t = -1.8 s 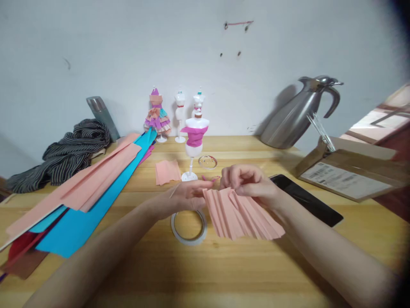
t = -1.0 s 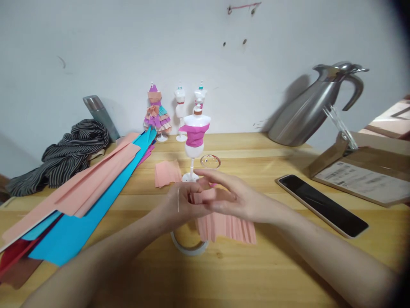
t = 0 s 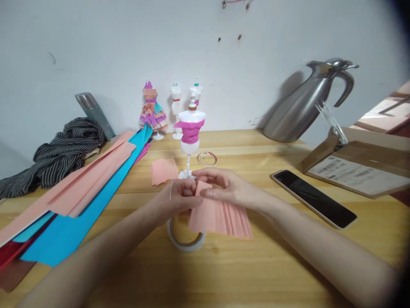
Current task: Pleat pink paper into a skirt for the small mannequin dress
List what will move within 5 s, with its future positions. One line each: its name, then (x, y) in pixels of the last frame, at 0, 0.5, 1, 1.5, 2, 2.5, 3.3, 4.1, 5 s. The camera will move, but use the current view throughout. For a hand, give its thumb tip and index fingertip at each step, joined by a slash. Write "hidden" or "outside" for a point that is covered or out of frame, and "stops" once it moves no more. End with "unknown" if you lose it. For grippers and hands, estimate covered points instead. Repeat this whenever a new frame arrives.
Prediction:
large pleated pink paper piece: (220, 213) (222, 209) (240, 215) (246, 228) (259, 240) (243, 231) (234, 235) stops
white tape roll: (186, 229) (186, 229) (189, 227) (206, 202) (209, 192) (206, 190) (200, 183) stops
left hand: (206, 201)/(195, 201) (190, 228)/(185, 231) (191, 248)/(189, 243) (204, 213)/(200, 208) (211, 200)/(214, 195) (204, 199)/(210, 202) (201, 198)/(207, 198) (200, 194)/(208, 195) (201, 198)/(208, 201)
right hand: (204, 192)/(194, 176) (213, 184)/(217, 185) (228, 185)/(229, 187) (229, 200)/(232, 203) (224, 201)/(224, 207) (217, 196)/(220, 206) (214, 196)/(216, 206) (215, 196)/(216, 206) (213, 195)/(211, 201)

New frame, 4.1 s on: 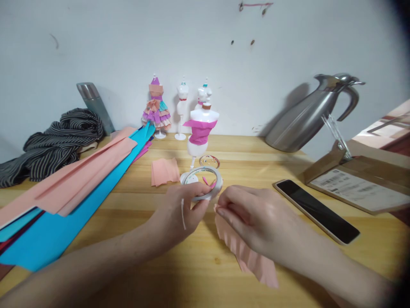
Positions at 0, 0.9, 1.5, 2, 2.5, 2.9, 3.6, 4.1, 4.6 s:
large pleated pink paper piece: (244, 251) (243, 247) (245, 248) (245, 247) (244, 246) (236, 256) (243, 237) (245, 238) (249, 248)
left hand: (207, 199)/(216, 201) (207, 204)/(214, 207) (208, 206)/(213, 210) (208, 204)/(214, 204) (208, 201)/(214, 202) (206, 196)/(213, 192) (208, 198)/(214, 200) (209, 199)/(214, 203) (207, 197)/(215, 193)
right hand: (225, 203)/(225, 214) (222, 202)/(219, 208) (222, 200)/(220, 208) (220, 196)/(221, 204) (219, 196)/(223, 204) (215, 207)/(227, 221) (220, 195)/(224, 206) (221, 196)/(224, 205) (225, 212)/(216, 220)

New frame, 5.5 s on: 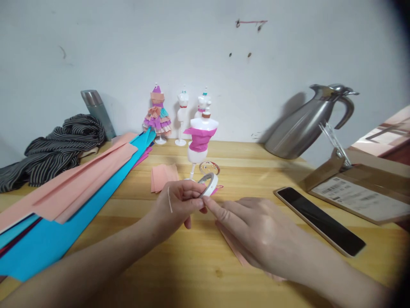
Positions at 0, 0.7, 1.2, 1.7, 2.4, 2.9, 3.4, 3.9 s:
white tape roll: (204, 188) (205, 192) (203, 194) (204, 193) (205, 195) stops
left hand: (209, 204)/(211, 194) (204, 206)/(214, 201) (203, 205)/(215, 208) (204, 206)/(212, 213) (206, 207)/(214, 214) (203, 206)/(212, 212) (204, 208)/(214, 214) (202, 211)/(212, 216)
right hand: (228, 219)/(201, 204) (222, 204)/(219, 210) (218, 203)/(216, 207) (220, 204)/(225, 214) (222, 203)/(224, 214) (221, 207)/(222, 218) (221, 206)/(221, 215) (221, 205)/(221, 214)

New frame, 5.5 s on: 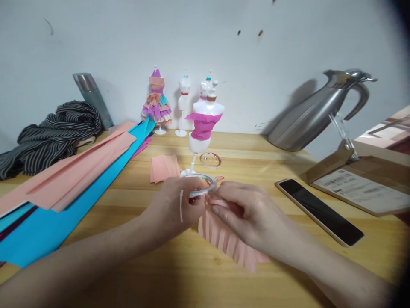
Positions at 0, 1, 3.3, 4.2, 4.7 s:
right hand: (217, 202)/(223, 216) (218, 199)/(219, 207) (224, 198)/(222, 208) (220, 198)/(218, 208) (221, 200)/(222, 205)

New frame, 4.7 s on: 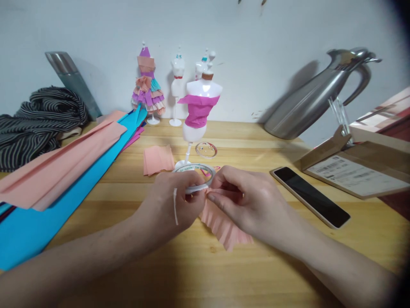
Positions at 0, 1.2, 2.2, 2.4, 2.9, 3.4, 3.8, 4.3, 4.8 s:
left hand: (199, 192)/(205, 197) (205, 189)/(207, 195) (200, 188)/(203, 194) (201, 189)/(203, 193) (202, 190)/(205, 193) (206, 189)/(205, 193) (202, 186)/(204, 189) (202, 189)/(205, 191) (203, 190)/(205, 193)
right hand: (216, 191)/(217, 197) (221, 186)/(227, 187) (218, 191)/(220, 204) (218, 190)/(221, 204) (217, 190)/(219, 203) (213, 190)/(222, 200) (218, 188)/(222, 201) (216, 194)/(217, 207) (216, 189)/(217, 201)

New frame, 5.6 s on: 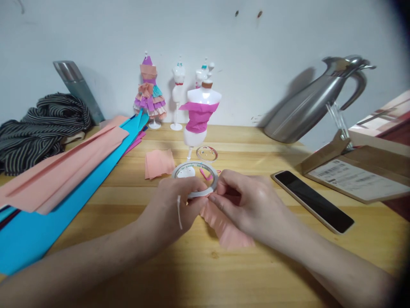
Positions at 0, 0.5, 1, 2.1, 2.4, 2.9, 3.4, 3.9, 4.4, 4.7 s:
white tape roll: (195, 180) (198, 181) (194, 193) (197, 190) (202, 187) (202, 184) (200, 179) stops
left hand: (202, 198)/(209, 200) (206, 192)/(205, 196) (205, 198)/(203, 198) (204, 192)/(194, 204) (208, 189)/(198, 204) (208, 195)/(200, 204) (208, 190)/(200, 202) (209, 189)/(200, 202) (212, 193)/(205, 204) (212, 194)/(204, 205)
right hand: (214, 194)/(224, 202) (211, 189)/(222, 194) (211, 191)/(218, 196) (210, 192)/(220, 195) (210, 188)/(225, 191) (215, 190)/(237, 196) (220, 192)/(226, 201) (217, 191)/(226, 205) stops

